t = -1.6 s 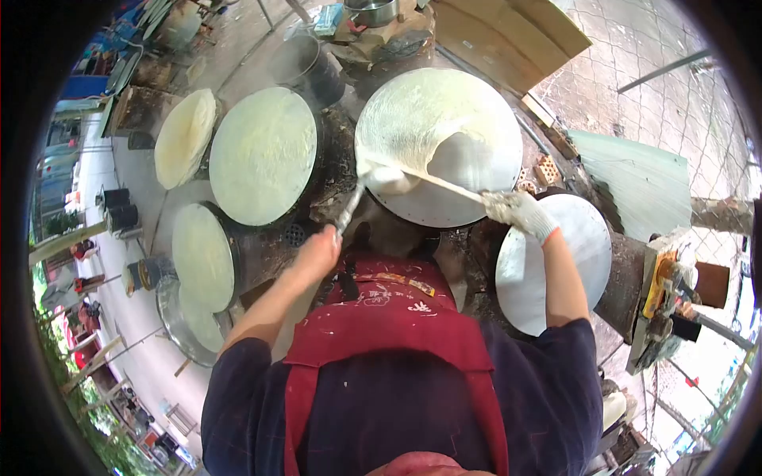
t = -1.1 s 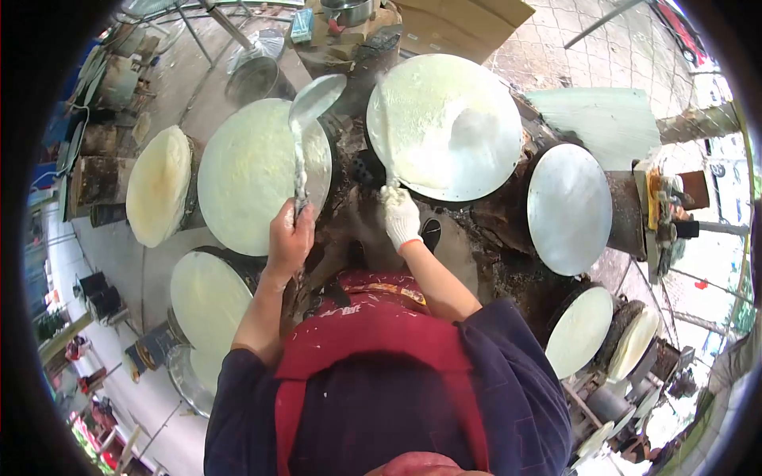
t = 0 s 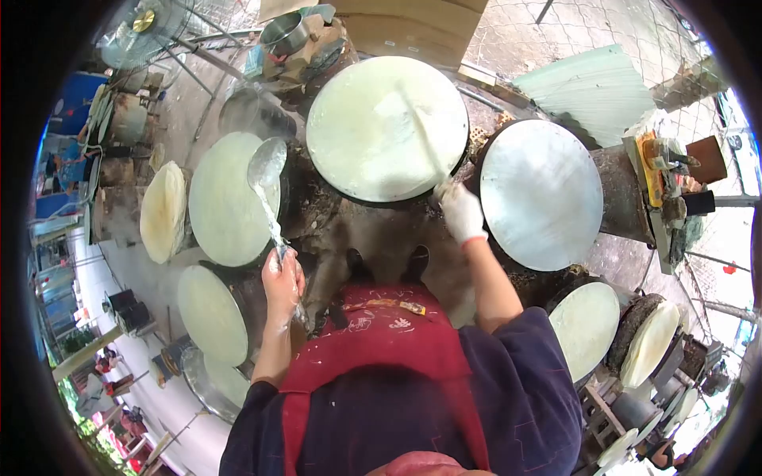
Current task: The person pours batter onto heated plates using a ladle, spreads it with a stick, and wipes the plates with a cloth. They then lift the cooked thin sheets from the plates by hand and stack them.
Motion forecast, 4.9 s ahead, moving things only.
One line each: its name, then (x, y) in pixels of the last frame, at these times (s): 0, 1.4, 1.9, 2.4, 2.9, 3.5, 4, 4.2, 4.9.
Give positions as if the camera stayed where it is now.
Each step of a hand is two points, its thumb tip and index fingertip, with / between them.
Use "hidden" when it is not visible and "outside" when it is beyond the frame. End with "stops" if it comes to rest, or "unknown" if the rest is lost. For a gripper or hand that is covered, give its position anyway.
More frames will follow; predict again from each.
metal ladle: (272, 220) (387, 107) (360, 146) (474, 109) (585, 195) (488, 130) (453, 166) (452, 180) (454, 180)
long flat spreading stick: (423, 137) (453, 155) (381, 155) (494, 189) (593, 231) (570, 198) (570, 188) (562, 179) (569, 171)
left hand: (288, 248)/(295, 255) (392, 118)/(388, 127) (368, 150)/(371, 155) (457, 125)/(457, 147) (585, 214)/(576, 214) (481, 163)/(477, 173) (454, 202)/(451, 212) (452, 218)/(450, 227) (455, 212)/(444, 218)
right hand: (445, 187)/(450, 193) (454, 211)/(453, 203) (382, 209)/(379, 208) (484, 251)/(483, 239) (572, 276)/(575, 274) (560, 242)/(560, 232) (585, 241)/(583, 230) (579, 234)/(575, 225) (592, 219)/(586, 211)

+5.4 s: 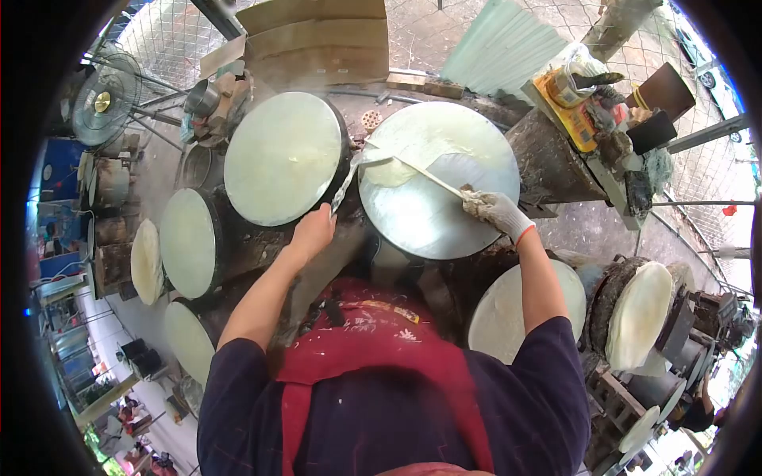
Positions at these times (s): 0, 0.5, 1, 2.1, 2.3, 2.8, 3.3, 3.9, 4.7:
metal ladle: (346, 181) (323, 215) (240, 214) (297, 255) (285, 265) (306, 251) (313, 234) (340, 232) (370, 238)
long flat spreading stick: (419, 170) (405, 212) (422, 214) (483, 180) (489, 134) (484, 235) (503, 220) (461, 219) (417, 254)
left hand: (334, 218)/(325, 216) (307, 251)/(305, 247) (243, 246)/(243, 253) (308, 291)/(309, 297) (300, 303)/(301, 308) (316, 288)/(317, 295) (321, 274)/(322, 281) (347, 265)/(346, 273) (376, 245)/(373, 253)
right hand: (474, 204)/(465, 200) (392, 259)/(384, 261) (392, 255)/(389, 255) (492, 238)/(500, 241) (521, 177)/(526, 177) (477, 278)/(465, 276) (501, 269)/(491, 266) (484, 273)/(481, 263) (407, 294)/(404, 287)

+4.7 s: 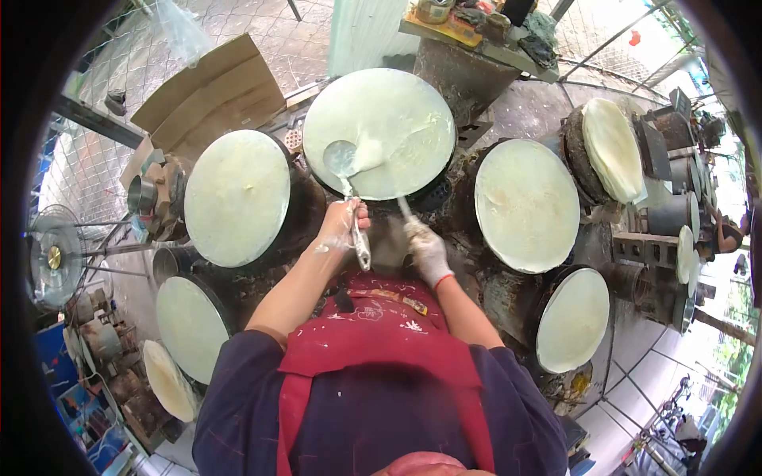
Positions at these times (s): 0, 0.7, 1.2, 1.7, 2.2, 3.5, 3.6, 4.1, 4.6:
metal ladle: (349, 193) (338, 195) (475, 208) (480, 152) (550, 184) (538, 209) (521, 199) (427, 251) (376, 360)
long flat spreading stick: (396, 190) (456, 233) (597, 232) (633, 194) (663, 351) (697, 304) (712, 271) (620, 119) (567, 96)
thin round cooked sheet: (527, 206) (527, 206) (527, 206) (552, 199) (616, 297) (640, 310) (652, 289) (663, 160) (628, 157)
thin round cooked sheet: (573, 320) (573, 320) (573, 320) (573, 320) (573, 320) (640, 315) (653, 293) (664, 163) (630, 161)
left hand: (358, 196)/(359, 204) (307, 213)/(330, 218) (442, 228)/(471, 236) (455, 161)/(469, 172) (529, 182)/(540, 198) (518, 219)/(528, 230) (502, 211)/(512, 221) (410, 291)/(436, 280) (377, 391)/(395, 387)
right hand: (409, 229)/(404, 226) (465, 290)/(464, 278) (564, 250)/(572, 256) (594, 222)/(602, 217) (634, 346)/(636, 344) (671, 319)/(673, 315) (690, 289)/(691, 284) (646, 158)/(645, 151) (612, 142)/(612, 132)

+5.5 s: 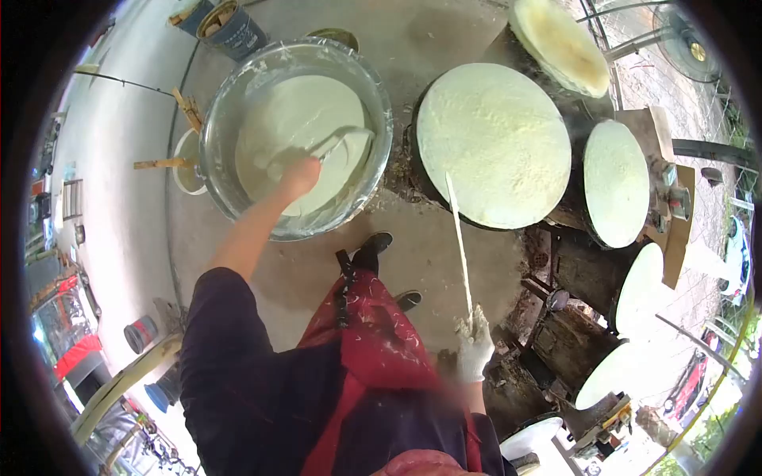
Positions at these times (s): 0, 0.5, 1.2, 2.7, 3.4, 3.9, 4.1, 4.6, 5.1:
metal ladle: (326, 148) (315, 220) (206, 209) (525, 463) (567, 441) (576, 435) (576, 433) (577, 433) (567, 432)
long flat spreading stick: (461, 248) (374, 250) (468, 275) (502, 466) (528, 458) (516, 466) (535, 454) (532, 451) (530, 458)
left hand: (315, 168)/(312, 172) (309, 233)/(311, 249) (193, 216)/(217, 234) (519, 462)/(518, 459) (567, 436)/(567, 435) (571, 433)/(571, 432) (569, 432)/(570, 432) (569, 434)/(568, 434) (564, 428)/(568, 425)
right hand: (461, 328)/(477, 311) (408, 315)/(411, 301) (444, 363)/(457, 345) (492, 461)/(487, 463) (513, 458)/(514, 457) (502, 469)/(504, 467) (513, 460)/(514, 457) (504, 466)/(507, 462) (505, 468)/(507, 465)

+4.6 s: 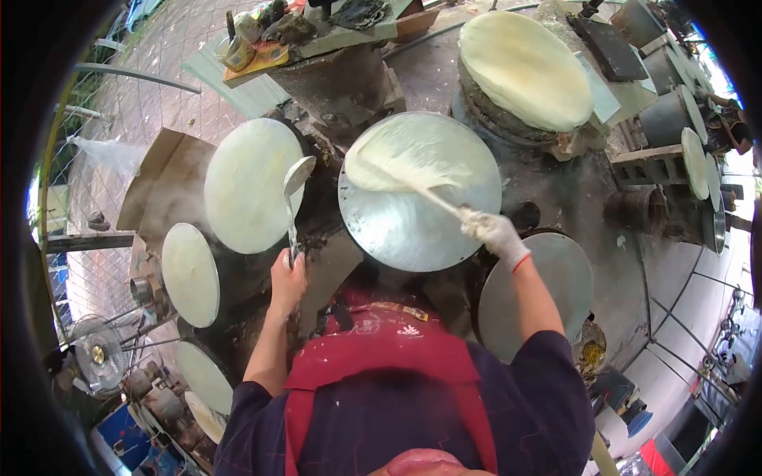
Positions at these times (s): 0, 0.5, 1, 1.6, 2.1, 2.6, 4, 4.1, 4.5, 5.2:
metal ladle: (290, 221) (323, 185) (348, 263) (233, 247) (255, 268) (292, 275) (423, 193) (406, 202) (382, 214) (553, 328)
long flat spreading stick: (414, 188) (435, 160) (440, 243) (406, 231) (428, 240) (425, 246) (450, 261) (432, 247) (410, 234) (542, 354)
left hand: (301, 254)/(301, 264) (319, 217)/(310, 218) (329, 296)/(323, 293) (239, 281)/(239, 286) (265, 299)/(269, 304) (302, 309)/(305, 315) (422, 205)/(417, 213) (406, 216)/(400, 224) (383, 213)/(378, 220) (542, 328)/(532, 336)
right hand: (475, 225)/(466, 219) (483, 206)/(477, 198) (456, 293)/(449, 281) (380, 271)/(374, 275) (414, 290)/(411, 298) (439, 303)/(450, 293) (431, 304)/(435, 293) (413, 296)/(416, 286) (390, 292)/(389, 285) (501, 378)/(508, 369)

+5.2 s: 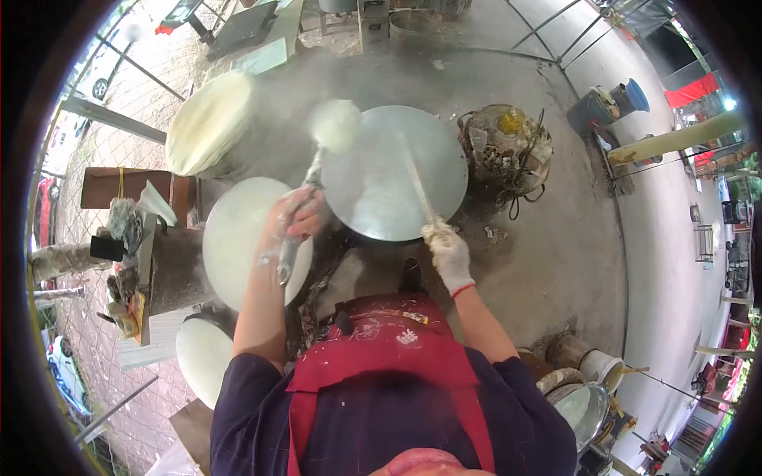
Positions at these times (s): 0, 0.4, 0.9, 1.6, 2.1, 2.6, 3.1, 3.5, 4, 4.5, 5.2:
metal ladle: (313, 174) (392, 142) (311, 156) (288, 211) (323, 228) (332, 259) (324, 214) (373, 242) (336, 284) (348, 342) (413, 301)
long flat spreading stick: (416, 181) (449, 151) (426, 141) (421, 140) (380, 153) (392, 164) (402, 161) (414, 186) (353, 212) (378, 228) (441, 172)
left hand: (306, 186)/(317, 196) (406, 157)/(402, 165) (329, 187)/(332, 193) (315, 235)/(318, 239) (350, 253)/(355, 256) (362, 279)/(368, 284) (343, 237)/(339, 245) (392, 284)/(383, 288) (376, 314)/(381, 317) (377, 362)/(381, 365) (444, 318)/(449, 319)
right hand: (425, 235)/(424, 224) (470, 199)/(471, 195) (446, 188)/(443, 183) (451, 169)/(445, 166) (440, 169)/(429, 166) (450, 157)/(438, 156) (451, 144)/(440, 144) (465, 169)/(453, 168) (390, 247)/(388, 254) (428, 252)/(432, 257) (479, 207)/(476, 208)

